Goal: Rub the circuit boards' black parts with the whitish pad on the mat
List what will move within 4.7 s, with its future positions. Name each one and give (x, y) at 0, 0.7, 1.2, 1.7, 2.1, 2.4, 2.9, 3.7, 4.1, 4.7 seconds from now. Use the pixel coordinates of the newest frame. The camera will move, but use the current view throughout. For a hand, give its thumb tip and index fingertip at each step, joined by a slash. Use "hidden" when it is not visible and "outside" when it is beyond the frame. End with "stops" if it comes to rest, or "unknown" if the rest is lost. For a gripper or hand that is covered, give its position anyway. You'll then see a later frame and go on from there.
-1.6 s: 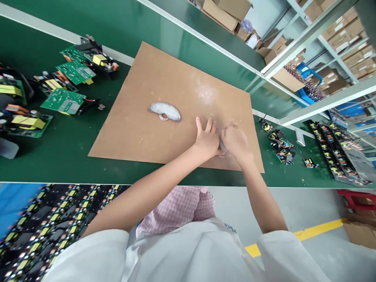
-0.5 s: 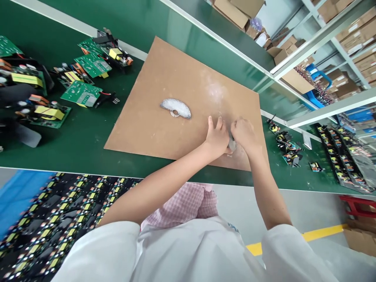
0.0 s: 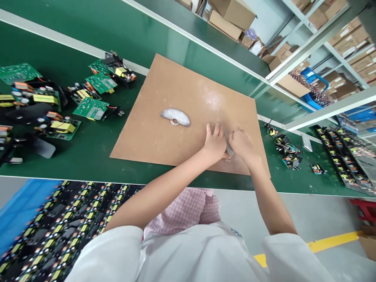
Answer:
whitish half-round pad: (229, 148) (232, 149) (232, 146) (230, 147) (228, 137) (231, 140) stops
left hand: (230, 156)/(225, 133) (232, 161)/(228, 135) (234, 156)/(227, 130) (234, 156)/(228, 132) (232, 148)/(224, 127) (232, 152)/(225, 129) (231, 151)/(226, 130) (224, 137)/(225, 131) stops

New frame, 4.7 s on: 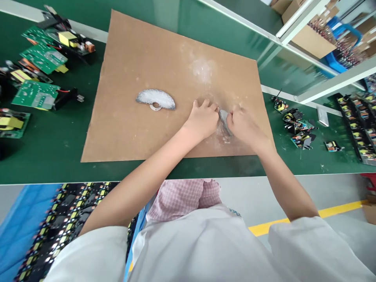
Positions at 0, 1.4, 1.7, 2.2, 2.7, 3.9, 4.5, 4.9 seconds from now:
green circuit board with black flap: hidden (229, 122) (236, 112) (228, 101) (230, 106) (242, 110) (252, 109) (251, 108)
whitish half-round pad: (224, 121) (224, 118) (227, 119) (244, 122) (244, 122) (244, 122) (234, 116) (231, 118)
left hand: (216, 116)/(219, 111) (216, 115)/(218, 109) (220, 112)/(218, 108) (240, 104)/(237, 100) (227, 91)/(240, 102) (235, 99)/(241, 108) (227, 97)/(221, 102) (223, 73)/(204, 102)
right hand: (226, 107)/(226, 111) (228, 109)/(225, 107) (237, 91)/(235, 99) (263, 90)/(244, 87) (244, 103)/(241, 97) (269, 94)/(257, 101) (272, 96)/(262, 97) (275, 93)/(263, 97)

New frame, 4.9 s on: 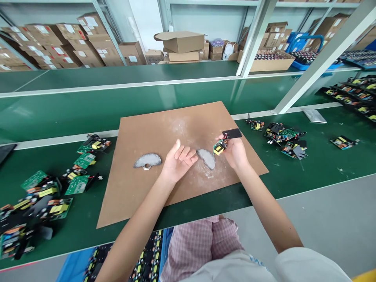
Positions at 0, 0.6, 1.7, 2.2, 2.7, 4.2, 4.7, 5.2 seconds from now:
green circuit board with black flap: (222, 145) (221, 143) (210, 152) (259, 128) stops
green circuit board with black flap: (78, 185) (78, 185) (78, 185) (78, 185) (78, 185) (84, 189) (182, 160) (194, 146)
left hand: (181, 137)/(176, 158) (188, 141)/(181, 157) (211, 164)/(209, 143) (198, 153)/(202, 144) (171, 142)/(191, 140) (83, 207)/(87, 192) (186, 172)/(184, 156) (188, 149)/(198, 145)
right hand: (228, 133)/(222, 138) (230, 130)/(223, 136) (212, 139)/(210, 140) (285, 130)/(285, 121) (180, 147)/(174, 130) (199, 158)/(195, 154) (185, 164)/(185, 146) (202, 149)/(198, 137)

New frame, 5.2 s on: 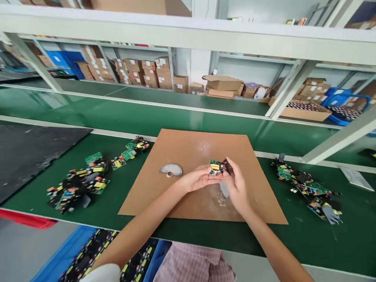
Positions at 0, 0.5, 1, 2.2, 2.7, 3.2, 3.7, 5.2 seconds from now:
green circuit board with black flap: (217, 167) (219, 167) (218, 172) (224, 171) (238, 170) (240, 178) (231, 180) (233, 179)
whitish half-round pad: (224, 188) (224, 188) (224, 188) (224, 188) (226, 184) (228, 185) (231, 187) hidden
left hand: (213, 168)/(222, 167) (216, 169)/(224, 166) (216, 164)/(224, 168) (225, 178)/(225, 164) (212, 179)/(218, 182) (211, 180)/(217, 182) (212, 179)/(215, 183) unknown
right hand: (225, 172)/(224, 160) (227, 173)/(230, 161) (215, 177)/(218, 163) (225, 170)/(223, 169) (239, 171)/(239, 168) (237, 171)/(237, 174) (227, 176)/(232, 176) (231, 178)/(234, 180)

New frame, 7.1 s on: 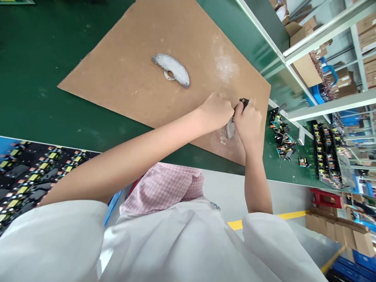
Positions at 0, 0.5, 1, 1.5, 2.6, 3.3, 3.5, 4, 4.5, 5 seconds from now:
green circuit board with black flap: (241, 107) (237, 127) (241, 111) (239, 119) (239, 121) (238, 121) (241, 110) (236, 124) (239, 109) (235, 125)

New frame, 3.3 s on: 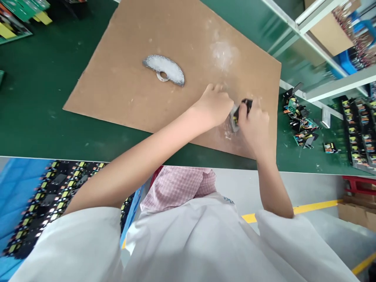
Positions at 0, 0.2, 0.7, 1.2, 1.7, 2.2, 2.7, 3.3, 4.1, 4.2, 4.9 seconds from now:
green circuit board with black flap: (243, 110) (244, 97) (240, 114) (242, 96) (239, 114) (243, 95) (243, 115) (264, 103) (248, 121) (248, 121) (254, 118)
whitish half-round pad: (234, 119) (235, 118) (232, 117) (234, 119) (232, 115) (234, 118) (233, 118) (239, 109) hidden hidden hidden
left hand: (222, 107)/(223, 111) (221, 107)/(223, 110) (220, 106)/(221, 111) (220, 105)/(222, 110) (221, 107)/(223, 111) (222, 107)/(223, 111) (220, 108)/(221, 110) (245, 122)/(249, 92) (245, 137)/(244, 111) (246, 136)/(244, 111) (253, 131)/(255, 105)
right hand: (244, 99)/(244, 102) (245, 95)/(245, 99) (241, 100)/(243, 103) (242, 98)/(242, 102) (241, 99)/(241, 102) (244, 99)/(245, 101) (244, 102)/(244, 104) (278, 88)/(264, 102) (266, 103)/(251, 97) (260, 104)/(249, 99) (275, 97)/(255, 95)

